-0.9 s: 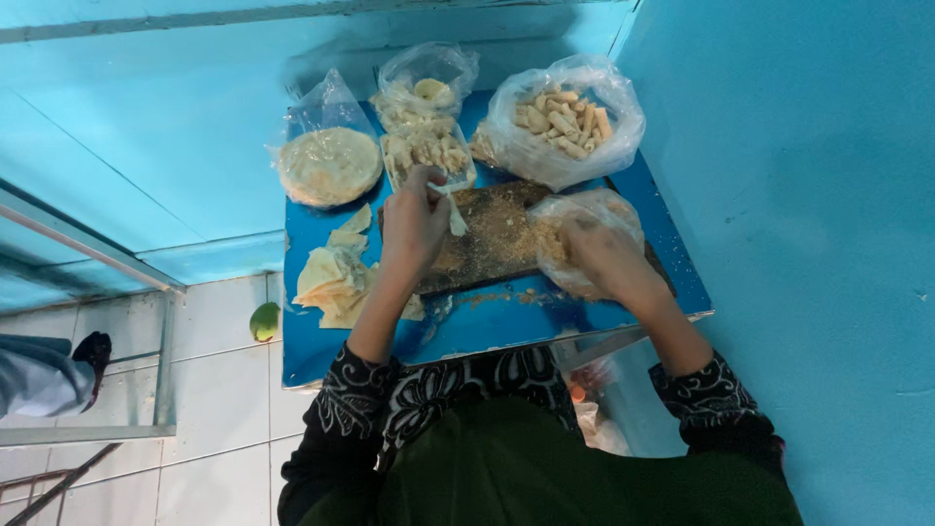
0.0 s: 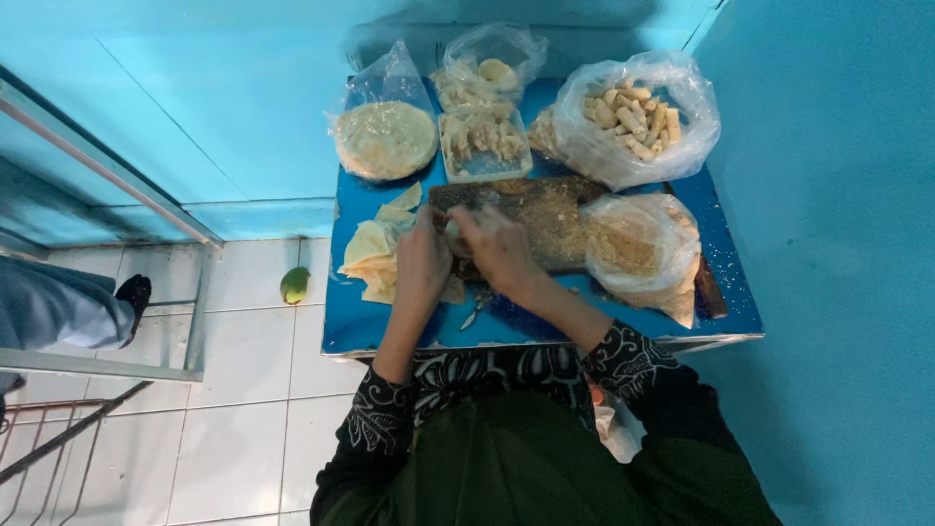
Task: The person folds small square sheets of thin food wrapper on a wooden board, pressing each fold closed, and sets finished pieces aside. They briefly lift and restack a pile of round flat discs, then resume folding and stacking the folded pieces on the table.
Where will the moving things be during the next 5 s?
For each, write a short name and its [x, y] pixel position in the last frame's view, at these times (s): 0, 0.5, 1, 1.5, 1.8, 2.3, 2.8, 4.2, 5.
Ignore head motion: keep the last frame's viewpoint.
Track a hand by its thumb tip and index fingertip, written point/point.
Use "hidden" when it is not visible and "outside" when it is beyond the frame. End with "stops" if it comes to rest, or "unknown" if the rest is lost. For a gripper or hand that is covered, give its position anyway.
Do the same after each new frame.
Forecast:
left hand: [438, 230]/[438, 218] [456, 233]/[448, 209] [456, 237]/[453, 219] [453, 259]/[456, 246] [453, 242]/[453, 235] [457, 235]/[452, 232] [458, 241]/[454, 236] [461, 240]/[455, 231] [440, 210]/[439, 202]
right hand: [460, 235]/[455, 215] [488, 227]/[500, 221] [488, 230]/[494, 221] [481, 239]/[477, 234] [480, 258]/[480, 236] [474, 243]/[481, 233] [471, 235]/[475, 228] [474, 229]/[479, 224] [470, 209]/[476, 201]

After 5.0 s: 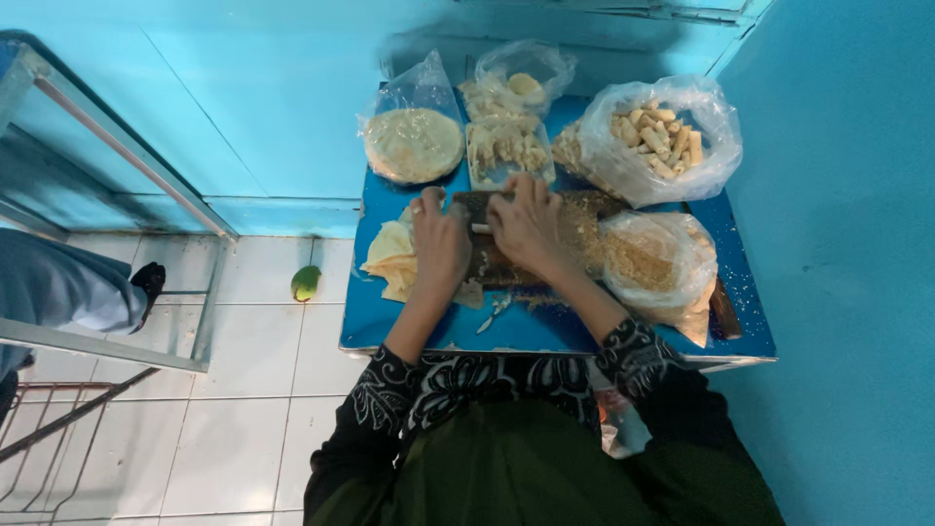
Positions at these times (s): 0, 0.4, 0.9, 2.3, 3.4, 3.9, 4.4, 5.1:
folded pale yellow wrapper piece: hidden hidden hidden [387, 209] [547, 240] [565, 306] [569, 276] [624, 264]
left hand: [460, 217]/[459, 209] [434, 233]/[429, 223] [445, 284]/[442, 271] [355, 246]/[357, 237] [453, 279]/[444, 255] [451, 287]/[456, 271] [446, 243]/[445, 228] [459, 193]/[451, 193]
right hand: [489, 218]/[495, 210] [489, 231]/[493, 225] [639, 157]/[639, 142] [400, 210]/[404, 207] [550, 239]/[553, 225] [574, 302]/[570, 289] [576, 269]/[581, 260] [638, 261]/[645, 251]

